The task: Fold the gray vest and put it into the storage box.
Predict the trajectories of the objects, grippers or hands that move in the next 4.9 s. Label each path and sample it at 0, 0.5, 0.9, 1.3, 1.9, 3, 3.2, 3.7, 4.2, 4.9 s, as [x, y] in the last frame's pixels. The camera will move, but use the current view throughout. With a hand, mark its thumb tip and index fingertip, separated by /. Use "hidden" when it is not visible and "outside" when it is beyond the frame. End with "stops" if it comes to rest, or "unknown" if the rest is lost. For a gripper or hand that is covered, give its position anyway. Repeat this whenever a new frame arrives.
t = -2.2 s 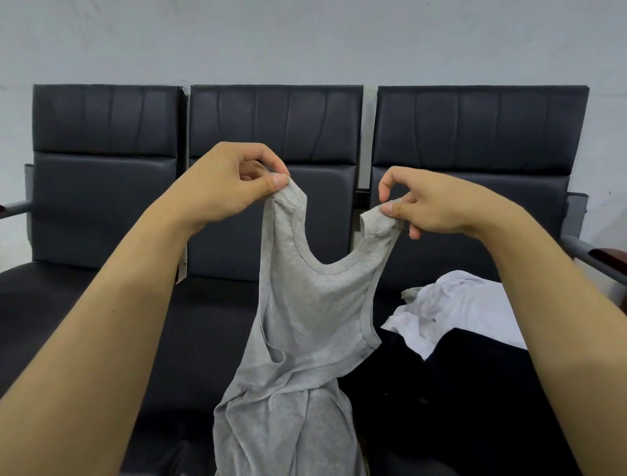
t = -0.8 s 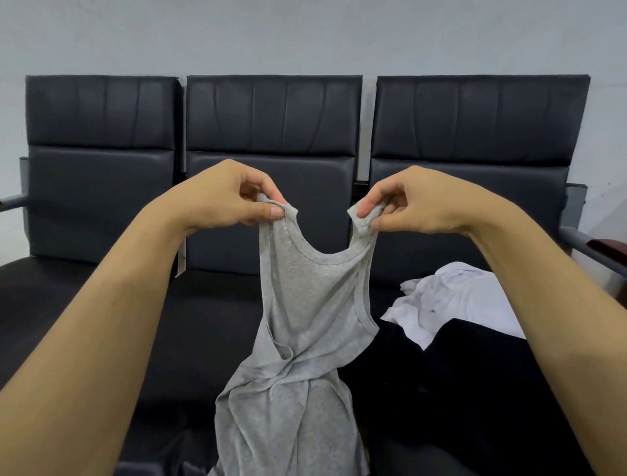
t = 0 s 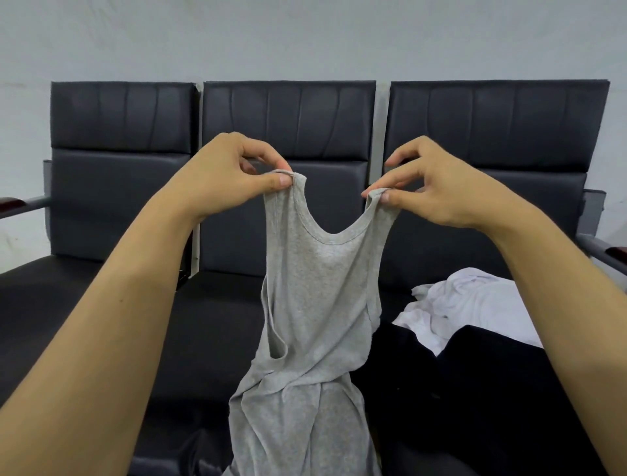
gray vest: [315, 334] [316, 326] [342, 315] [350, 310] [360, 223] [455, 82] [482, 93] [442, 100] [420, 198] [389, 284]
left hand: [294, 178]/[291, 180] [303, 138]/[310, 146] [364, 139]/[359, 141] [381, 124]/[329, 119] [371, 33]/[385, 28] outside [412, 115]/[440, 102] [406, 98]/[420, 88] [405, 161]/[414, 153] [388, 141]/[395, 157]
right hand: [376, 197]/[363, 195] [395, 145]/[385, 159] [371, 138]/[371, 135] [376, 129]/[353, 117] outside unknown

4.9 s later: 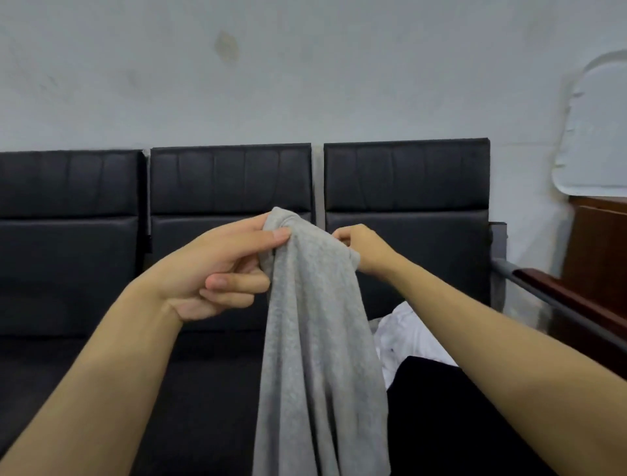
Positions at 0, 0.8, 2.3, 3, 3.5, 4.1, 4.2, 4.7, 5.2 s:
gray vest: [318, 339] [298, 311] [294, 204] [331, 248] [322, 291] [304, 323] [324, 313] [293, 342] [279, 332]
left hand: [290, 233]/[299, 243] [318, 257]/[292, 297] [336, 255]/[331, 189] [362, 319]/[346, 307] [308, 339]/[284, 337] [260, 215]/[253, 273] [266, 199]/[297, 236] [246, 195]/[256, 233] [224, 208]/[216, 229]
right hand: [323, 252]/[327, 255] [293, 61]/[303, 72] outside outside [375, 30]/[379, 34] [363, 109]/[366, 116] [343, 135]/[343, 139] [357, 219]/[345, 231] [320, 267]/[307, 304]

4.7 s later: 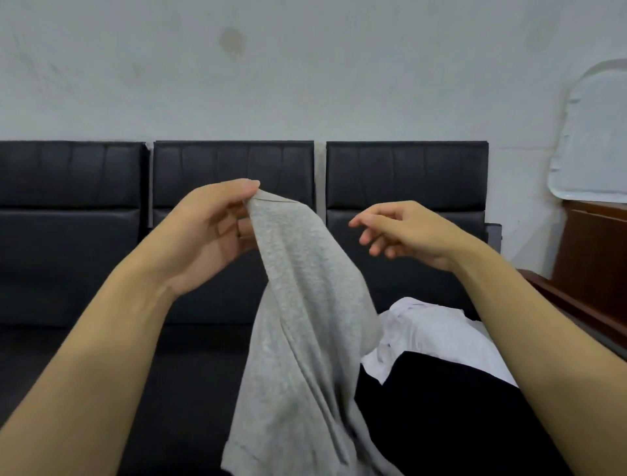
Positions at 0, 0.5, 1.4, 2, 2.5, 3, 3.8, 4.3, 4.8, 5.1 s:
gray vest: [309, 329] [291, 321] [257, 309] [246, 303] [245, 300] [230, 305] [230, 312] [247, 324] [238, 283] [224, 266]
left hand: [264, 190]/[277, 226] [241, 202]/[233, 222] [187, 179]/[205, 196] [180, 167]/[201, 183] [180, 171]/[193, 182] [169, 179]/[183, 189] [154, 190]/[173, 203] [186, 222]/[192, 227] [179, 174]/[175, 152] [160, 213]/[166, 205]
right hand: [364, 216]/[352, 227] [326, 262]/[312, 297] [313, 260]/[299, 262] [299, 265]/[284, 264] [305, 241]/[271, 259] [300, 242]/[263, 253] [307, 218]/[281, 217] [300, 226]/[294, 213] [291, 177]/[290, 176] [284, 197]/[281, 200]

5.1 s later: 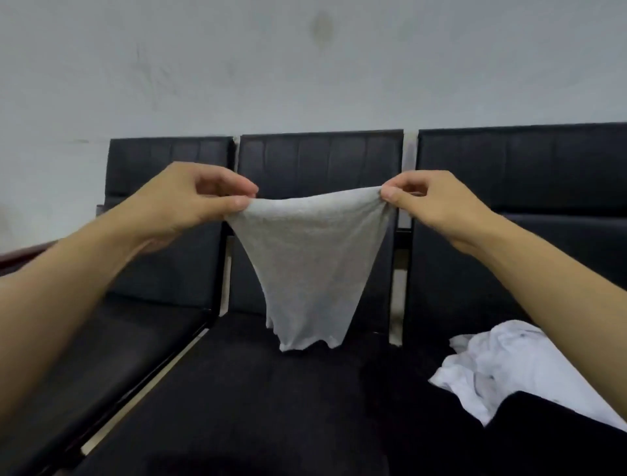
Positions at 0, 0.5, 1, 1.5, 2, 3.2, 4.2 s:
gray vest: [309, 265] [284, 475] [287, 417] [283, 414] [286, 424] [288, 403] [288, 354]
left hand: [248, 202]/[254, 193] outside/[212, 474] [243, 371]/[244, 360] outside/[264, 459] [234, 434]/[248, 430] [252, 434]/[266, 376] [280, 411]/[272, 433]
right hand: [381, 188]/[376, 193] [362, 434]/[362, 443] [315, 351]/[314, 354] [323, 471]/[311, 443] [320, 396]/[325, 403] [263, 360]/[273, 365] [268, 286]/[281, 290]

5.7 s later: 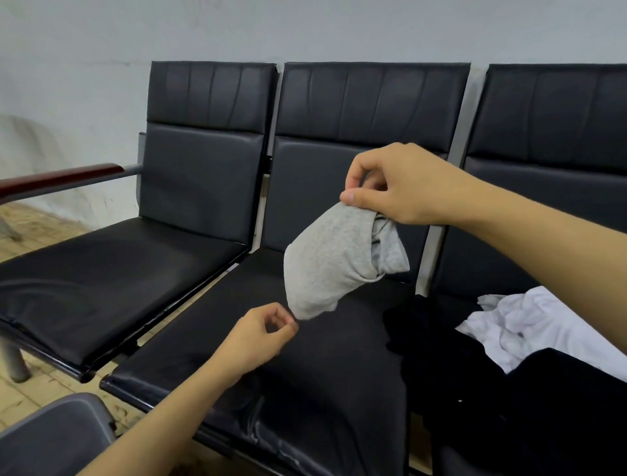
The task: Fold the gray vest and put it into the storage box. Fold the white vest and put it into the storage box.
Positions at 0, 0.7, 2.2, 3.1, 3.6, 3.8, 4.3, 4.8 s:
gray vest: [338, 257] [278, 340] outside outside outside outside outside outside
left hand: [299, 325]/[292, 327] [267, 351]/[261, 328] outside outside outside outside outside outside
right hand: [342, 196]/[352, 200] [292, 281]/[296, 276] [159, 399]/[130, 386] [110, 442]/[84, 450] [106, 450]/[82, 463] [111, 449]/[88, 462] [116, 445]/[96, 456] [163, 437]/[159, 437]

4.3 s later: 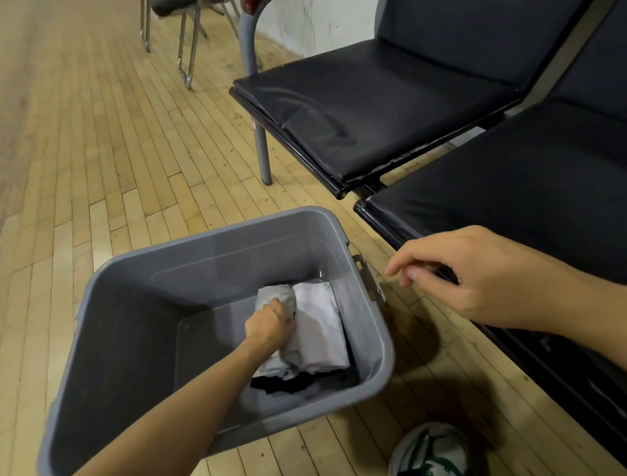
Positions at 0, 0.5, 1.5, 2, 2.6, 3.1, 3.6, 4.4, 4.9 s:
gray vest: [276, 329] [274, 345] hidden hidden hidden hidden hidden hidden hidden
left hand: [287, 318]/[276, 309] [307, 291]/[294, 272] outside outside outside unknown
right hand: [405, 275]/[382, 275] [501, 304]/[471, 295] unknown

